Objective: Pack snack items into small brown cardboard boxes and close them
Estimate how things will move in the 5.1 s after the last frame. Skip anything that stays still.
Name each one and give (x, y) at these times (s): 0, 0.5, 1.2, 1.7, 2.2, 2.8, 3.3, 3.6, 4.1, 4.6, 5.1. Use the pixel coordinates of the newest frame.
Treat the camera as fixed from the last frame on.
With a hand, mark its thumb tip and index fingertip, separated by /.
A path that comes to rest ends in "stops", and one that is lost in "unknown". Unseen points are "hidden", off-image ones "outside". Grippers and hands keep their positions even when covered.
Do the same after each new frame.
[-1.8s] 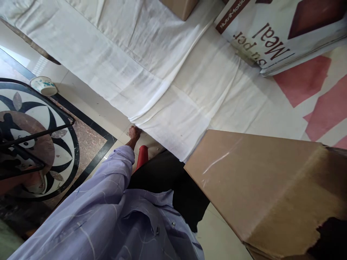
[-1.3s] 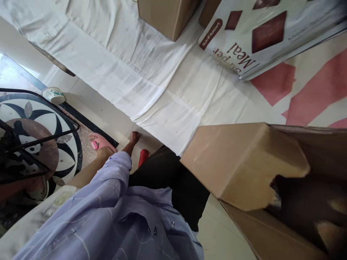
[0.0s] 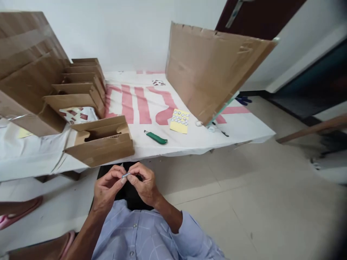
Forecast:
small blue-edged sticker: (125, 176) (156, 154) hidden hidden hidden hidden hidden hidden hidden hidden hidden
left hand: (126, 177)/(123, 180) (137, 173)/(135, 173) (140, 178)/(137, 181) (138, 175)/(136, 180) (139, 174)/(137, 179) (141, 178)/(138, 182) (144, 176)/(142, 180) (104, 168)/(103, 170) (80, 138)/(87, 134) (100, 146)/(93, 129) (86, 146)/(85, 132)
right hand: (127, 176)/(128, 178) (158, 153)/(158, 158) (175, 125)/(176, 127) (176, 125)/(176, 127) (175, 126)/(175, 127) (175, 123)/(174, 125) (173, 124)/(173, 125) (175, 121)/(174, 122) (127, 133)/(124, 127) (115, 155)/(114, 150) (126, 139)/(135, 134)

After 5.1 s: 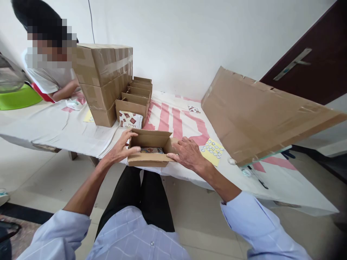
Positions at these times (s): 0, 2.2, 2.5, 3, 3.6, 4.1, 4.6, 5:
open small brown cardboard box: (150, 149) hidden (170, 130) stops
colorful cartoon snack packet: (150, 150) (179, 139) (157, 148) (142, 155) (135, 151) (127, 116) (127, 125) (127, 130)
right hand: (166, 152)/(174, 150) (191, 141)/(191, 146) (171, 149)/(164, 147) (154, 151)/(156, 149) (146, 148)/(146, 148) (141, 115)/(144, 109) (141, 124)/(144, 117) (140, 129)/(141, 124)

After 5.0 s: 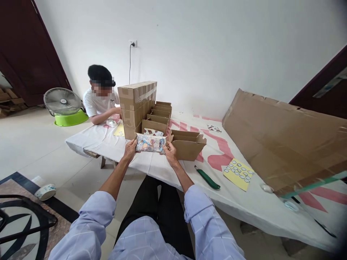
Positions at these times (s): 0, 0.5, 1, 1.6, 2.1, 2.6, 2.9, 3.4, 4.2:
open small brown cardboard box: (187, 145) (187, 145) (187, 145) (181, 145) (168, 147) (164, 152) (163, 150) (169, 143) (180, 149)
colorful cartoon snack packet: (151, 144) (155, 123) (151, 169) (167, 163) (154, 164) (151, 169) (151, 168) (150, 157) (157, 167)
left hand: (139, 138)/(139, 140) (137, 118)/(138, 121) (144, 166)/(144, 162) (161, 157)/(161, 154) (146, 160)/(147, 153) (142, 166)/(143, 161) (142, 164)/(142, 161) (141, 154)/(138, 150) (148, 162)/(147, 160)
right hand: (161, 144)/(162, 140) (170, 126)/(170, 120) (172, 165)/(174, 164) (189, 153)/(192, 147) (174, 163)/(182, 149) (170, 170)/(182, 150) (169, 168)/(180, 147) (161, 161)/(178, 140) (191, 161)/(191, 153)

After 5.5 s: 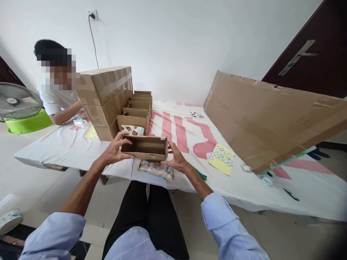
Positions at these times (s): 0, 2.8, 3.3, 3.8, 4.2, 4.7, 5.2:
open small brown cardboard box: (144, 147) hidden hidden (144, 148) (146, 145) (148, 144) (150, 137)
right hand: (160, 162)/(165, 138) (248, 170)/(245, 171) (245, 170)/(242, 172) (240, 168)/(241, 169) (243, 166)/(241, 165) (161, 159)/(164, 136) (162, 145)/(163, 132)

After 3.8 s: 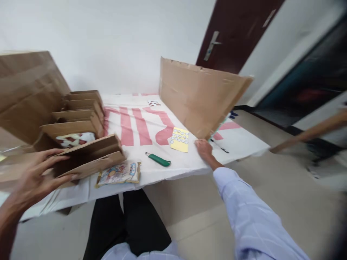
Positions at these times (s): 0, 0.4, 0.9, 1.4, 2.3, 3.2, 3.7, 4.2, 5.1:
open small brown cardboard box: (89, 159) (90, 155) (95, 152) (98, 142) (80, 148) (75, 137) (82, 116) (85, 110) (85, 107)
row of open brown cardboard boxes: (79, 116) (79, 116) (79, 116) (79, 116) (79, 116) (79, 105) (83, 93) (85, 89) (85, 88)
left hand: (74, 173)/(70, 160) (77, 166)/(71, 153) (81, 162)/(77, 150) (79, 164)/(81, 160) (75, 178)/(73, 173) (89, 144)/(75, 146) (94, 124)/(82, 124) (96, 117)/(85, 116) (114, 166)/(117, 147)
right hand: (193, 141)/(193, 141) (194, 139)/(193, 138) (121, 161)/(119, 134) (117, 146)/(117, 129) (100, 150)/(102, 128) (126, 174)/(123, 160) (132, 172)/(130, 161) (133, 173)/(130, 161) (132, 163)/(129, 160)

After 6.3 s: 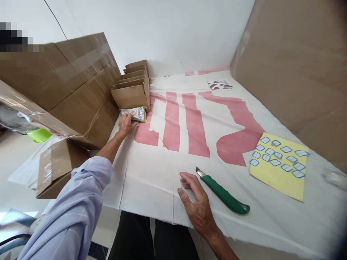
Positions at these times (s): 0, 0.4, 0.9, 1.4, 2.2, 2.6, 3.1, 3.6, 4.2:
taped small brown cardboard box: (61, 168) (61, 168) (61, 168) (61, 168) (118, 194) (122, 196) (120, 201) (120, 195) (119, 199)
green utility knife: (223, 194) (223, 194) (223, 194) (223, 194) (223, 194) (223, 194) (204, 178) (153, 168) (74, 196)
left hand: (135, 123)/(132, 117) (137, 121)/(134, 117) (140, 126)/(138, 120) (83, 141)/(86, 136) (86, 196)/(92, 176) (80, 205)/(89, 186) (85, 205)/(90, 189) (93, 199)/(94, 186) (98, 199)/(95, 183)
right hand: (179, 186)/(178, 175) (177, 191)/(177, 178) (178, 183)/(177, 174) (171, 183)/(172, 175) (143, 180)/(146, 164) (164, 171)/(164, 164) (205, 182)/(204, 175) (156, 167)/(159, 156) (95, 182)/(96, 183)

